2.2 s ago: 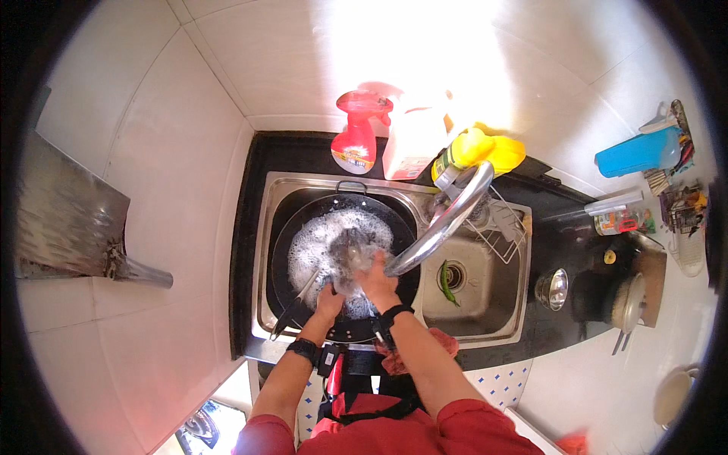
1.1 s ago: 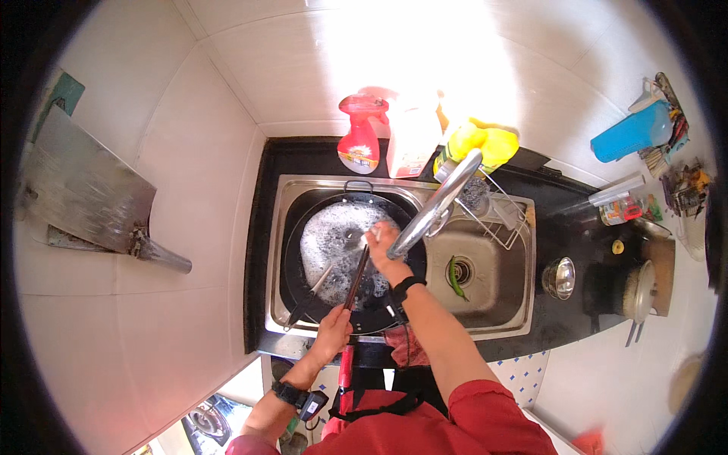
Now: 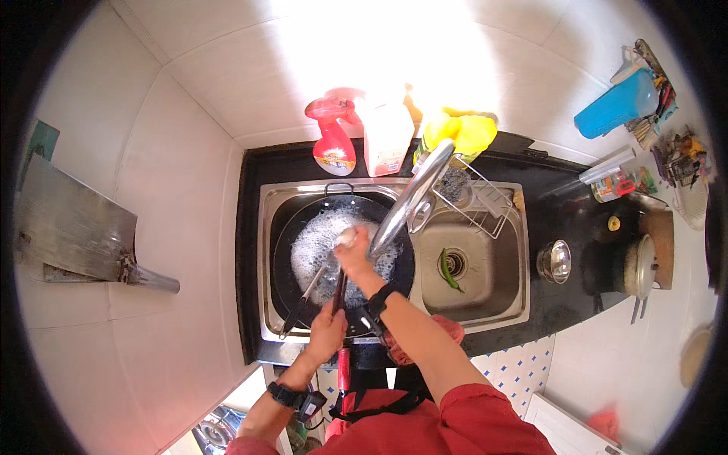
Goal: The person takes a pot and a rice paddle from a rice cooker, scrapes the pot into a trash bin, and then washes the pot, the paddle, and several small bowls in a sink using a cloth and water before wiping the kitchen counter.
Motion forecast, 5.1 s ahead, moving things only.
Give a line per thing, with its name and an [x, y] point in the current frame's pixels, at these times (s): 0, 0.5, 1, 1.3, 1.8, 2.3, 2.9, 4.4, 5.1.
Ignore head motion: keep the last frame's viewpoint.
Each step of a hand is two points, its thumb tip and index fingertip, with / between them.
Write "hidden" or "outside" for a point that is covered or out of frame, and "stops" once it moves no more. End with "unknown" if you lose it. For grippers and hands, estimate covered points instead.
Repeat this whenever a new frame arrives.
bunch of dark chopsticks: [340, 288] [335, 289] [334, 288] [342, 302] [320, 284] [335, 278] [313, 299] [559, 262] [558, 276]
white dishcloth: [346, 238] [349, 245] [352, 261] [353, 249] [354, 260] [323, 279] [350, 258] [354, 280] [354, 280]
left hand: [342, 312]/[344, 304] [325, 319]/[322, 306] [326, 323]/[341, 330] [336, 333]/[347, 343] [317, 318]/[319, 311] [338, 309]/[331, 300] [305, 333]/[301, 316] [456, 330]/[453, 316] [347, 357]/[344, 346]
right hand: [339, 247]/[351, 231] [349, 235]/[350, 239] [350, 239]/[343, 242] [342, 259]/[352, 249] [359, 267]/[362, 252] [321, 290]/[331, 279] [357, 250]/[368, 242] [555, 256]/[552, 252] [530, 286]/[528, 280]

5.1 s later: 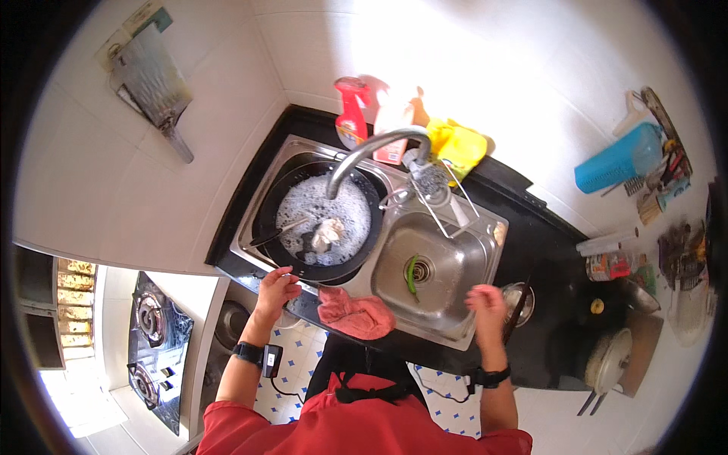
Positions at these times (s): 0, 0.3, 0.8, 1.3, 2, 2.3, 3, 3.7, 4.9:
white dishcloth: [328, 234] [328, 234] [319, 236] [316, 190] [340, 257] [280, 255] [329, 204] [292, 231] [291, 237]
metal spatula with black handle: [282, 231] [282, 231] [290, 226] [290, 245] [278, 245] [268, 229] [263, 236] [296, 236] [292, 243]
left hand: [288, 277]/[291, 269] [284, 258]/[288, 252] [276, 237]/[278, 223] [265, 261]/[267, 248] [251, 263]/[256, 252] [233, 254]/[241, 246] [232, 264]/[234, 248] [284, 250]/[289, 245] [257, 268]/[268, 246]
right hand: [475, 295]/[476, 290] [349, 261]/[346, 248] [322, 228]/[323, 225] [323, 180]/[318, 180] [340, 268]/[344, 268] [276, 248]/[277, 250] [331, 201]/[333, 204] [287, 236]/[298, 224] [285, 237]/[300, 228]

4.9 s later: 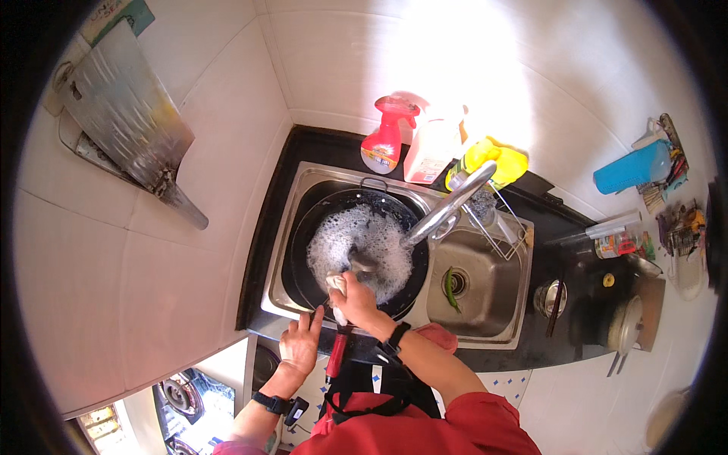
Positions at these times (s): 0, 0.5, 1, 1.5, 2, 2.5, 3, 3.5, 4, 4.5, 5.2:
white dishcloth: [337, 289] [349, 266] [372, 256] [363, 270] [382, 275] [357, 248] [362, 257] [373, 284] [421, 318] [509, 339] [518, 366]
metal spatula with black handle: [338, 293] [332, 297] [319, 287] [314, 280] stops
pink rag: [435, 338] [435, 338] [435, 338] [435, 338] [435, 338] [435, 338] [435, 338] [435, 338] [435, 338] [426, 345] [398, 355]
left hand: [312, 334]/[320, 309] [303, 339]/[315, 314] [289, 333]/[298, 308] [339, 249]/[364, 251] [389, 253]/[391, 230] [363, 228]/[367, 229] [359, 245]/[361, 248] [380, 272]/[372, 270] [422, 310]/[412, 298] [433, 367]/[445, 346] [409, 366]/[416, 358]
right hand: [333, 291]/[346, 277] [351, 252]/[357, 250] [379, 269]/[377, 242] [374, 284]/[370, 276] [400, 253]/[370, 258] [353, 267]/[354, 257] [366, 266]/[366, 264] [373, 301]/[379, 286] [425, 314]/[429, 308] [514, 347]/[519, 340] [521, 372]/[526, 369]

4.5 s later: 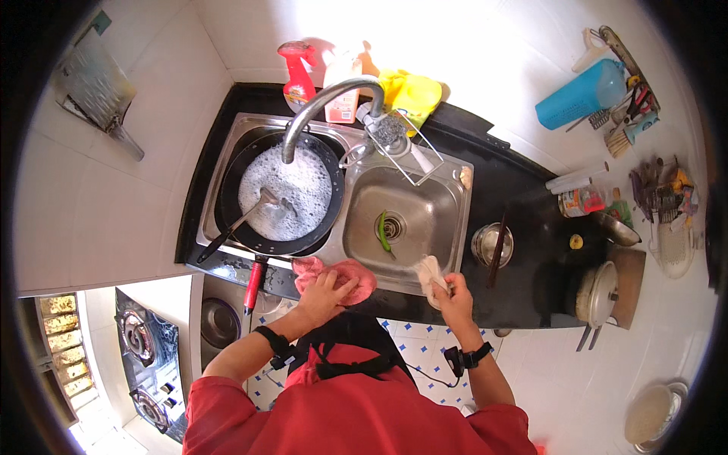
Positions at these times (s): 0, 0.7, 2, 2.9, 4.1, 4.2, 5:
white dishcloth: [431, 279] [453, 317] [356, 285] stops
pink rag: [336, 279] [308, 287] [464, 281] [537, 220] [518, 274] [520, 277] [496, 307]
left hand: [343, 304]/[354, 279] [319, 300]/[326, 292] [450, 324]/[452, 312] [440, 326]/[434, 320] [439, 330]/[434, 324] [444, 330]/[438, 324] [416, 399]/[412, 390]
right hand: [434, 287]/[444, 282] [455, 324]/[462, 321] [470, 301]/[484, 283] [548, 225]/[553, 217] [530, 275]/[529, 268] [535, 273]/[534, 265] [508, 317]/[509, 307]

